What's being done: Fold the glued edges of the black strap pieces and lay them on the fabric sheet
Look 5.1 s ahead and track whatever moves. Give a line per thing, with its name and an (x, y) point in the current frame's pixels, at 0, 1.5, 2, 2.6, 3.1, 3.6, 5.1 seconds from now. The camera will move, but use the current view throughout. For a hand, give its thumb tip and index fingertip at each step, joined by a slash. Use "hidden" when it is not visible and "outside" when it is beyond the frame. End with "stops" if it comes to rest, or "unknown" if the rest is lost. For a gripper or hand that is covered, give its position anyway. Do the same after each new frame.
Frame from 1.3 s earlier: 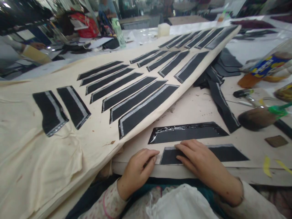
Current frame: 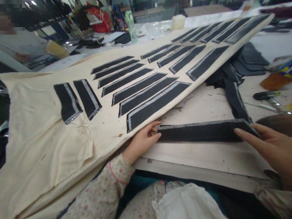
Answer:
black strap piece with grey edge: (205, 132) (192, 132) (190, 132) (191, 132) (188, 131) (191, 131) (197, 135)
left hand: (161, 134)/(161, 124) (162, 133)/(162, 121) (164, 133)/(167, 130) (163, 136)/(165, 133) (162, 141)/(163, 134) (178, 141)/(178, 136) (147, 138)/(151, 136)
right hand: (234, 132)/(238, 132) (225, 132)/(233, 138) (225, 134)/(230, 139) (225, 134)/(233, 124) (231, 138)/(227, 136) (196, 140)/(191, 131) (169, 141)/(168, 144)

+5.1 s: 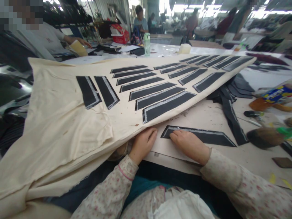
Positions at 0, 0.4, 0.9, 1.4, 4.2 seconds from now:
black strap piece with grey edge: (200, 136) (201, 136) (202, 137) (206, 144) (63, 111)
left hand: (156, 132)/(159, 132) (161, 137)/(164, 136) (167, 141)/(171, 137) (164, 151)/(166, 149) (18, 68)/(41, 77)
right hand: (175, 139)/(173, 142) (177, 134)/(174, 136) (177, 139)/(174, 140) (182, 154)/(177, 153) (116, 173)/(107, 153)

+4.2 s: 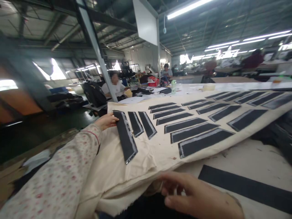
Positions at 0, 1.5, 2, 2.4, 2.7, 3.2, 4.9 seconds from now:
plain black strap piece: (246, 186) (248, 181) (242, 175) (239, 172) (241, 175) (244, 176) (265, 180)
left hand: (118, 113)/(121, 115) (276, 199)/outside (269, 198)/(279, 200) (261, 190)/(272, 195) (261, 193)/(273, 198) (267, 197)/(276, 199) (237, 168)/(240, 163)

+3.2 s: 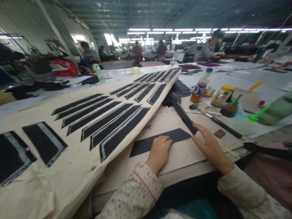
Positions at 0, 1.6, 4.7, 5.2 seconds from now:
plain black strap piece: (157, 141) (166, 135) (156, 131) (156, 131)
cream fabric-covered board: (96, 125) (96, 125) hidden outside
left hand: (171, 145)/(174, 143) (157, 135)/(159, 130) unknown
right hand: (194, 136)/(193, 125) (191, 147)/(186, 143) outside unknown

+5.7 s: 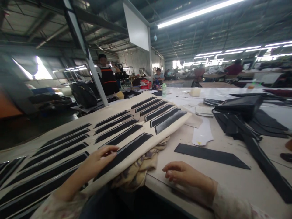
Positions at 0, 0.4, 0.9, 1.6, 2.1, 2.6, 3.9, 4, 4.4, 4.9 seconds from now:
plain black strap piece: (211, 156) (211, 156) (211, 156) (211, 156) (211, 156) (211, 156) (200, 148) (197, 143) (199, 126) (197, 124)
black strap piece with grey face: (170, 122) (172, 120) (171, 121) (173, 120) (196, 110) (215, 179) (236, 199) (232, 196) (225, 183) (226, 180)
right hand: (167, 174)/(163, 173) (170, 178)/(164, 178) (170, 178)/(163, 178) (170, 178)/(162, 177) (172, 175)/(165, 173) (201, 166)/(196, 162) (218, 149)/(215, 148) (215, 141)/(212, 139) (206, 123)/(206, 122) (215, 142)/(206, 138)

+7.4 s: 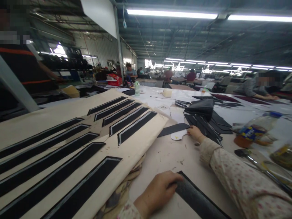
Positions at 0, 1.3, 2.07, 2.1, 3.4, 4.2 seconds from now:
black strap piece with grey face: (201, 200) outside outside outside outside outside
left hand: (175, 188)/(185, 179) (180, 194)/(178, 166) (173, 185)/(172, 173) (173, 185)/(173, 173) (171, 191)/(177, 190) (179, 193)/(185, 189)
right hand: (185, 129)/(186, 127) (197, 195)/(189, 180) (188, 193)/(181, 184) (188, 193)/(181, 184) (191, 199)/(183, 195) (198, 187)/(188, 188)

